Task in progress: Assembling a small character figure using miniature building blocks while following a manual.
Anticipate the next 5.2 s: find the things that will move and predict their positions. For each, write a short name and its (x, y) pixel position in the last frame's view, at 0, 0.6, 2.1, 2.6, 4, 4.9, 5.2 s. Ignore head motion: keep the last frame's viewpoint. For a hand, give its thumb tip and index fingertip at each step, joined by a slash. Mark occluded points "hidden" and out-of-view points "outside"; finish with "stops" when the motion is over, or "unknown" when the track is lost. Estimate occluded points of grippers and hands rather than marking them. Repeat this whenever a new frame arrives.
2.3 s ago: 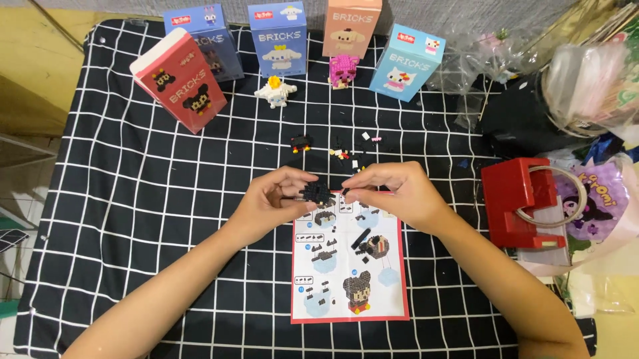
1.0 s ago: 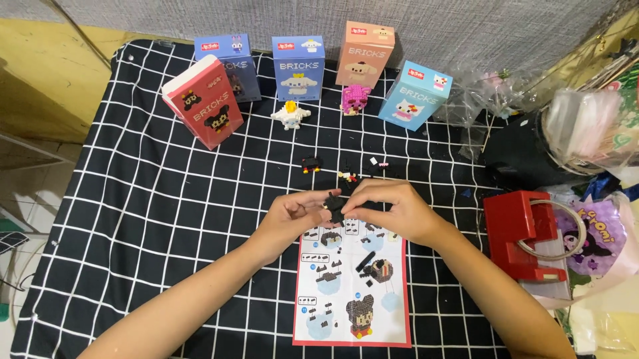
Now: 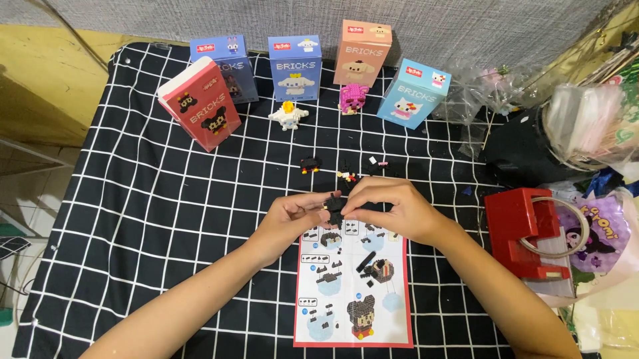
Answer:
small black brick: hidden hidden hidden hidden (346, 211) (353, 211) (357, 241)
left hand: (330, 215)/(338, 194) (328, 213)/(337, 191) (329, 213)/(337, 190) (328, 212)/(338, 189) (327, 212)/(337, 188) (326, 211)/(336, 188) (322, 205)/(333, 185)
right hand: (348, 213)/(341, 215) (350, 212)/(343, 215) (349, 214)/(342, 217) (353, 211)/(345, 214) (354, 212)/(347, 213) (359, 215)/(354, 216) (359, 242)/(365, 245)

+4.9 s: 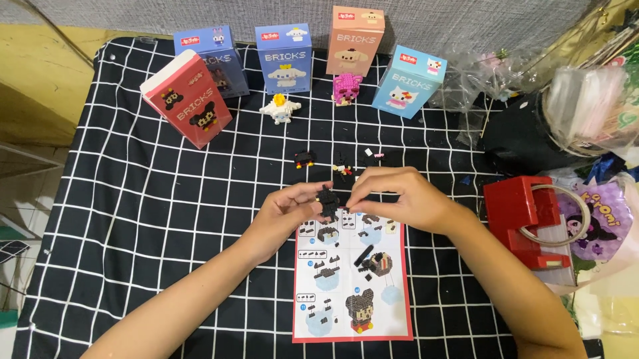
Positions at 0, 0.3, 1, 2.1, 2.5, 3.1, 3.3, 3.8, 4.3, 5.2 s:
small black brick: (346, 207) (352, 238) stops
right hand: (354, 210)/(349, 211) (355, 237)/(362, 240) (386, 267)/(392, 278) (395, 212)/(383, 207) (394, 210)/(381, 203) (389, 213)/(377, 205) (388, 215)/(376, 205) (385, 218)/(373, 208) (383, 220)/(371, 211) (380, 223)/(369, 214)

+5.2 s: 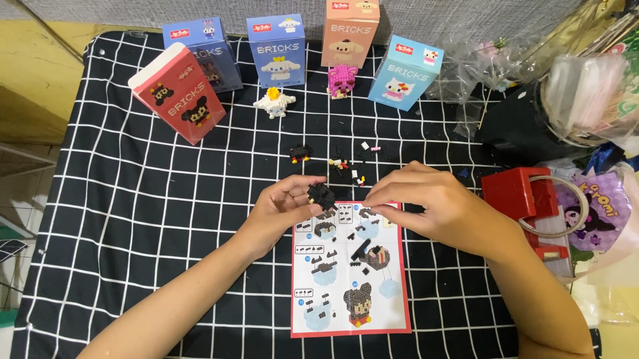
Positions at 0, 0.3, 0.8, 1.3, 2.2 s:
left hand: (319, 209)/(325, 182) (320, 209)/(326, 183) (319, 209)/(326, 184) (315, 212)/(317, 183) (321, 213)/(314, 189)
right hand: (375, 217)/(364, 209) (374, 217)/(364, 209) (374, 220)/(362, 212) (346, 239)/(347, 245) (336, 207)/(329, 199)

